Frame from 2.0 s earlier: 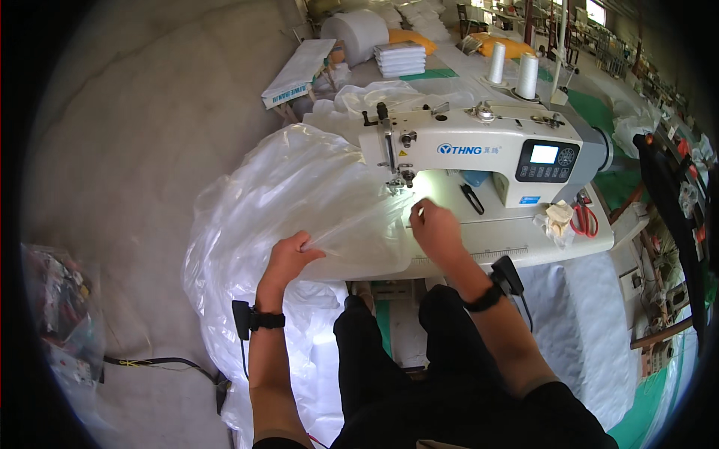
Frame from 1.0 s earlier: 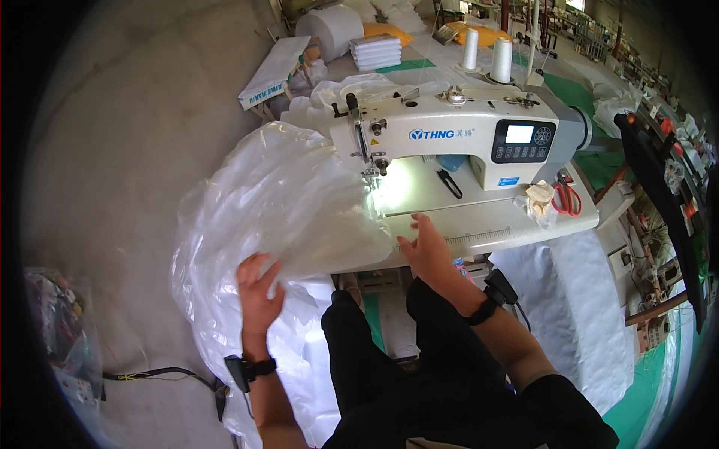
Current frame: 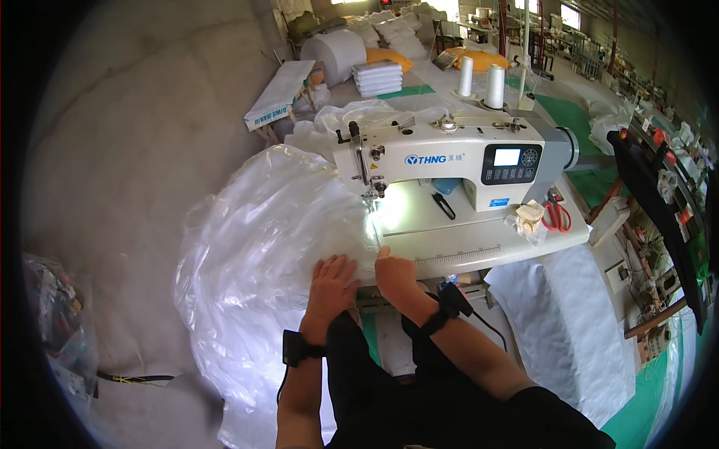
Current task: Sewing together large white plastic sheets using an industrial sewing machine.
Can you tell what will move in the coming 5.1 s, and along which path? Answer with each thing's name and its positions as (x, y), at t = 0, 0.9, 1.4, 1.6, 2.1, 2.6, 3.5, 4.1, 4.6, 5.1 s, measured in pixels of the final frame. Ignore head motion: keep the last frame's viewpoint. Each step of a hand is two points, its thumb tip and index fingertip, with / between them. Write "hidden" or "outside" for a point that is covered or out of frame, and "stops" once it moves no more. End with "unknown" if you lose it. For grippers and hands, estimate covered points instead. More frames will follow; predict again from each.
large translucent plastic sheet: (270, 253) (260, 240) (252, 245) (260, 262) (306, 275) (284, 297) (290, 307) hidden hidden hidden
white woven plastic sheet: (567, 326) (567, 326) (567, 326) (567, 326) (567, 326) (567, 326) (567, 326) (589, 332) (590, 334) (583, 333)
left hand: (356, 284)/(355, 265) (336, 216)/(327, 203) (308, 264)/(306, 252) (350, 290)/(348, 287) (243, 273)/(210, 275) (170, 319)/(166, 320) (291, 243)/(277, 228) (347, 238)/(344, 222) (352, 240)/(344, 226) (353, 239)/(344, 226)
right hand: (384, 267)/(388, 254) (376, 233)/(377, 227) (365, 302)/(357, 304) (342, 322)/(337, 313) (472, 300)/(453, 300) (404, 330)/(403, 332) (550, 330)/(556, 328) (597, 420)/(597, 425) (603, 403)/(601, 411) (595, 407)/(595, 409)

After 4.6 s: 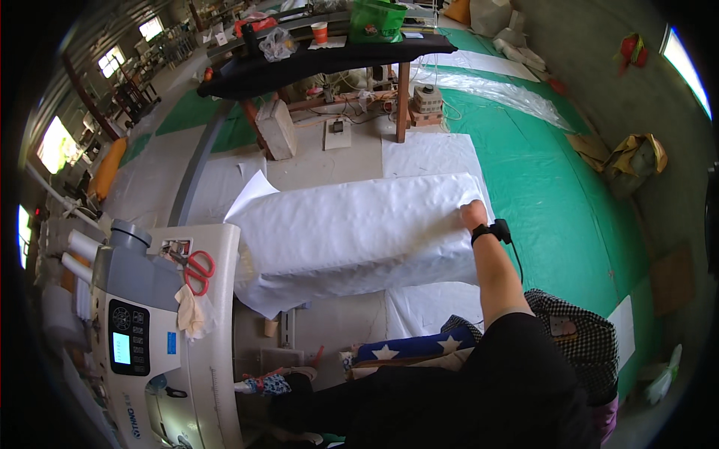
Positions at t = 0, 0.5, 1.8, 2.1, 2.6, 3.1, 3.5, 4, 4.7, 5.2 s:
white woven plastic sheet: (359, 236) (360, 232) (353, 252) (283, 361) (306, 371) hidden hidden outside outside outside
white woven plastic sheet: hidden hidden hidden hidden hidden (334, 226) (311, 294) (293, 394) stops
left hand: outside outside (269, 402)/(255, 396) (301, 367)/(292, 358) (307, 388)/(299, 372) unknown
right hand: (460, 207)/(469, 208) (461, 209)/(464, 206) (342, 258)/(343, 261) (376, 373)/(352, 358) (362, 254)/(357, 243) (387, 158)/(389, 149) (331, 223)/(320, 204) (282, 368)/(285, 362) outside outside

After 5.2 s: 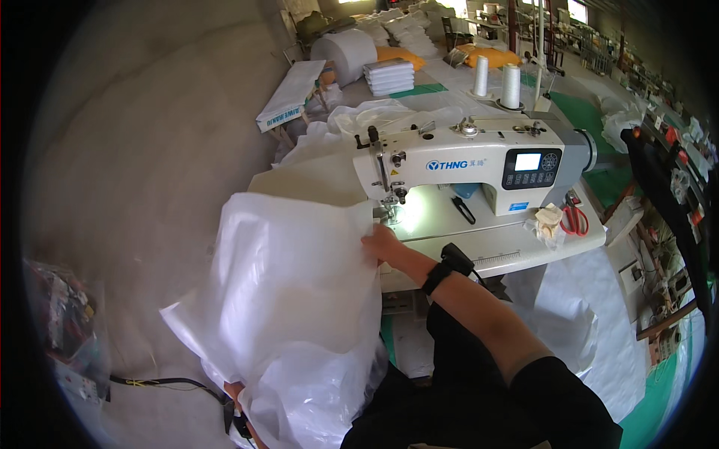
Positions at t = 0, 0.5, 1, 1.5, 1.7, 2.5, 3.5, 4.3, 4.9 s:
white woven plastic sheet: (292, 292) (300, 312) (283, 313) (283, 309) (284, 311) (297, 311) (299, 314) (301, 307) (298, 305)
left hand: (224, 373)/(225, 372) (311, 242)/(310, 229) (369, 227)/(365, 213) (373, 228)/(365, 218) (374, 228)/(371, 223) (385, 218)/(386, 224) (390, 220)/(381, 227) (393, 239)/(392, 227) (392, 235)/(387, 221)
right hand: (361, 236)/(363, 235) (361, 245)/(368, 248) (366, 301)/(364, 308) (375, 302)/(376, 311) (391, 252)/(398, 251) (388, 237)/(390, 224) (391, 241)/(393, 235) (392, 256)/(394, 245) (394, 254)/(395, 238)

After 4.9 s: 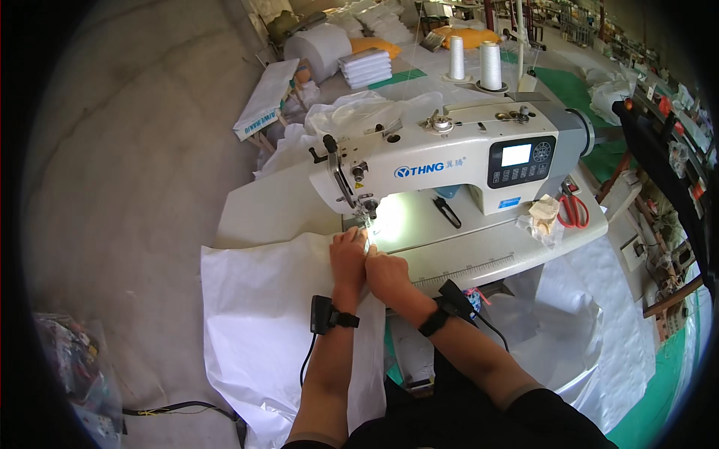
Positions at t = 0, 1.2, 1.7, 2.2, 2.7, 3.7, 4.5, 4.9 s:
large translucent plastic sheet: hidden hidden hidden hidden (233, 387) outside outside outside
white woven plastic sheet: (281, 331) (285, 323) (282, 328) (279, 318) (278, 284) (278, 327) (272, 376) (268, 354)
left hand: (371, 246)/(365, 231) (375, 248)/(374, 238) (374, 254)/(373, 242) (363, 251)/(359, 243) (310, 241)/(308, 226) (349, 394)/(331, 387) (302, 444)/(302, 440) (300, 403)/(290, 400)
right hand: (375, 267)/(375, 249) (382, 200)/(381, 209) (387, 206)/(386, 208) (368, 357)/(365, 338) (321, 406)/(308, 388) (379, 393)/(376, 400) (314, 445)/(317, 442) outside

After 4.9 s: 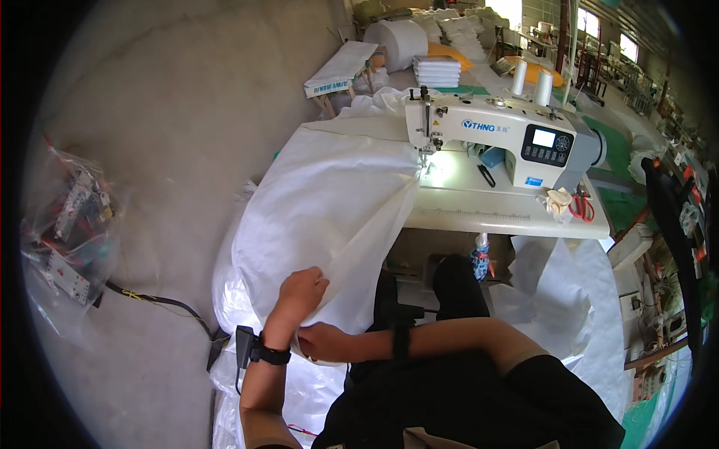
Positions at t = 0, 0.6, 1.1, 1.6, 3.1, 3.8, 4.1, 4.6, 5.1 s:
large translucent plastic sheet: (236, 320) (246, 324) (245, 320) (265, 331) (292, 285) (275, 276) (310, 296) (270, 272) (264, 261)
white woven plastic sheet: (320, 224) (326, 221) (326, 222) (336, 225) (347, 186) (354, 193) (347, 187) (351, 177) (339, 170)
left hand: (328, 280)/(318, 277) (332, 299)/(338, 287) (357, 304)/(359, 295) (397, 323)/(391, 319) (416, 250)/(413, 251) (336, 210)/(330, 197) (337, 182)/(331, 170) (364, 202)/(357, 189) (354, 190)/(347, 178)
right hand: (299, 342)/(304, 344) (369, 320)/(382, 313) (339, 362)/(348, 362) (429, 205)/(436, 206) (417, 232)/(427, 209) (423, 202)/(427, 190) (424, 190)/(426, 184) (394, 261)/(393, 273) (348, 310)/(352, 316)

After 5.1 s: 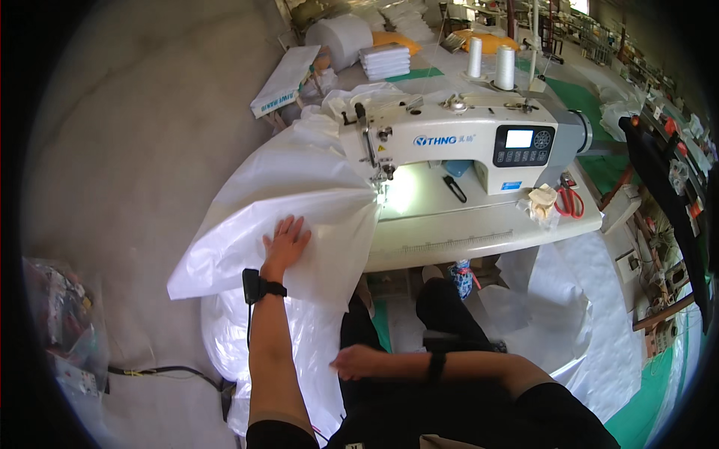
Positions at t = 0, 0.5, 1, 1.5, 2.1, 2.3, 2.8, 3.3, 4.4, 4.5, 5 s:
large translucent plastic sheet: (236, 337) (235, 340) (245, 324) (247, 341) (250, 368) (249, 367) (249, 371) (263, 390) (266, 373) (266, 371) (267, 360)
white woven plastic sheet: (286, 219) (288, 233) (306, 227) (294, 223) (296, 245) (294, 250) (290, 252) (293, 261) (296, 254) (294, 252) (294, 241)
left hand: (309, 235)/(300, 220) (307, 231)/(300, 215) (337, 242)/(319, 221) (334, 288)/(334, 278) (347, 302)/(347, 298) (345, 303)/(344, 300) (342, 300)/(340, 297) (381, 314)/(392, 311) (398, 328)/(392, 330) (394, 326)/(388, 328) (389, 293)/(392, 298)
right hand: (332, 368)/(338, 369) (345, 348)/(337, 350) (412, 321)/(405, 324) (359, 272)/(368, 267) (358, 303)/(358, 307) (350, 315)/(349, 319) (358, 323)/(364, 325) (383, 359)/(388, 354) (386, 235)/(393, 223) (384, 243)/(390, 228) (388, 266)/(394, 238)

